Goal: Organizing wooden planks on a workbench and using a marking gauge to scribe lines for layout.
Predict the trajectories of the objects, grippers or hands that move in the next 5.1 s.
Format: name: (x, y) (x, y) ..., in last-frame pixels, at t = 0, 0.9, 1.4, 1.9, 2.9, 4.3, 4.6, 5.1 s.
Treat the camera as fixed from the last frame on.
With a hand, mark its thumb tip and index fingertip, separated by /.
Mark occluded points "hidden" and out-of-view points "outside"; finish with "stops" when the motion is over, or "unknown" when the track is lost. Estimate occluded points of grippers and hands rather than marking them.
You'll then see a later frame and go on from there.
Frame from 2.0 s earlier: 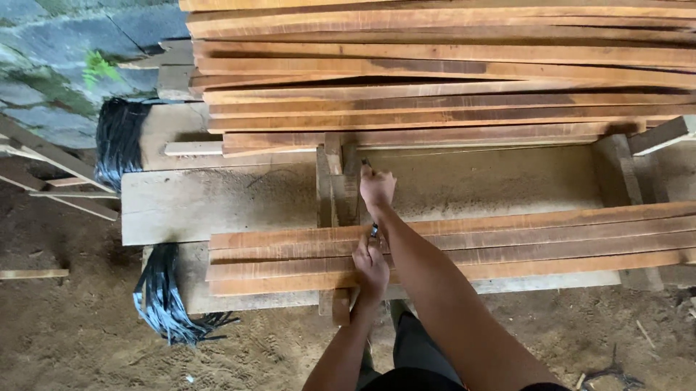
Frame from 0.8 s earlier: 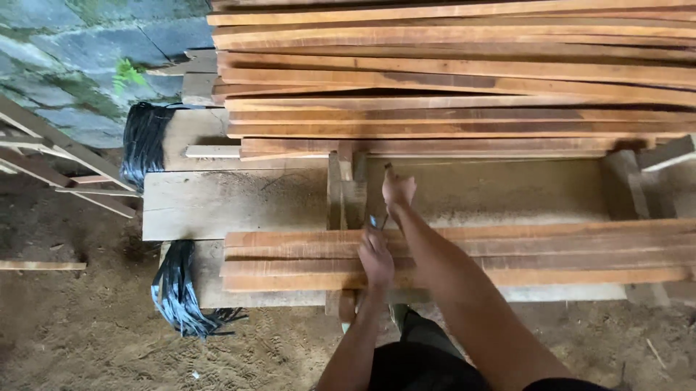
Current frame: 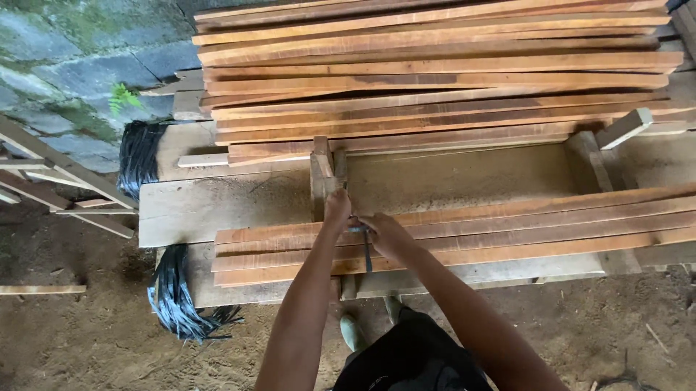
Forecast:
left hand: (342, 188)/(347, 205) (351, 205)/(354, 209) (353, 209)/(356, 218) (359, 215)/(360, 212) (359, 215)/(357, 214) (353, 223)/(344, 222) (354, 223)/(343, 221) (356, 223)/(353, 213)
right hand: (370, 233)/(360, 217) (369, 236)/(356, 220) (372, 215)/(375, 222) (358, 186)/(358, 191) (362, 223)/(363, 210) (358, 225)/(366, 220) (358, 225)/(366, 220) (361, 217)/(362, 221)

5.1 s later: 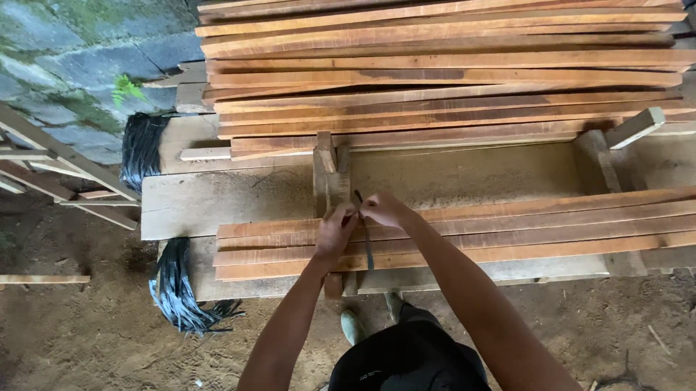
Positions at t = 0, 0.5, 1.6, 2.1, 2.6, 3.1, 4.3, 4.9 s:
bundle of wooden planks: (461, 235) (461, 235) (461, 235) (461, 235) (461, 235) (461, 235) (462, 232) (478, 230)
black plastic tie strap: (367, 234) (365, 233) (362, 228) (364, 229) (363, 228) (360, 229) (372, 227) (374, 211)
left hand: (357, 218)/(353, 208) (364, 221)/(355, 214) (363, 228)/(354, 218) (359, 221)/(355, 216) (356, 222)/(354, 220) (349, 224)/(352, 218) (330, 243)/(320, 217) (330, 246)/(311, 220)
right hand: (361, 212)/(362, 216) (360, 210)/(364, 216) (364, 201)/(368, 202) (357, 189)/(357, 202) (359, 178)/(361, 188) (365, 173)/(367, 187) (370, 205)/(378, 205) (370, 236)/(384, 208)

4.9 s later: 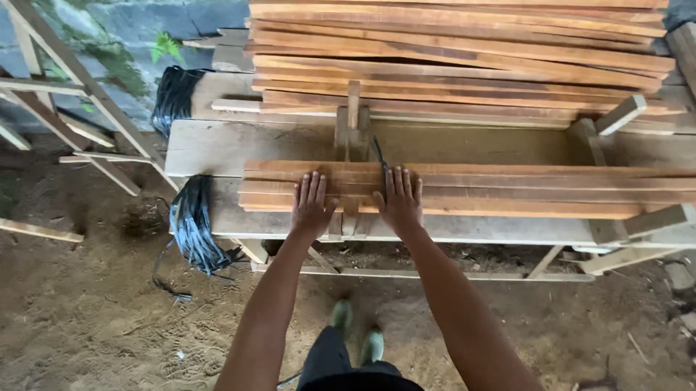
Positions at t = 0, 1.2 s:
bundle of wooden planks: (474, 191) (432, 185)
left hand: (337, 200)/(322, 174) (274, 209)/(271, 177)
right hand: (375, 192)/(390, 169) (332, 187)/(349, 180)

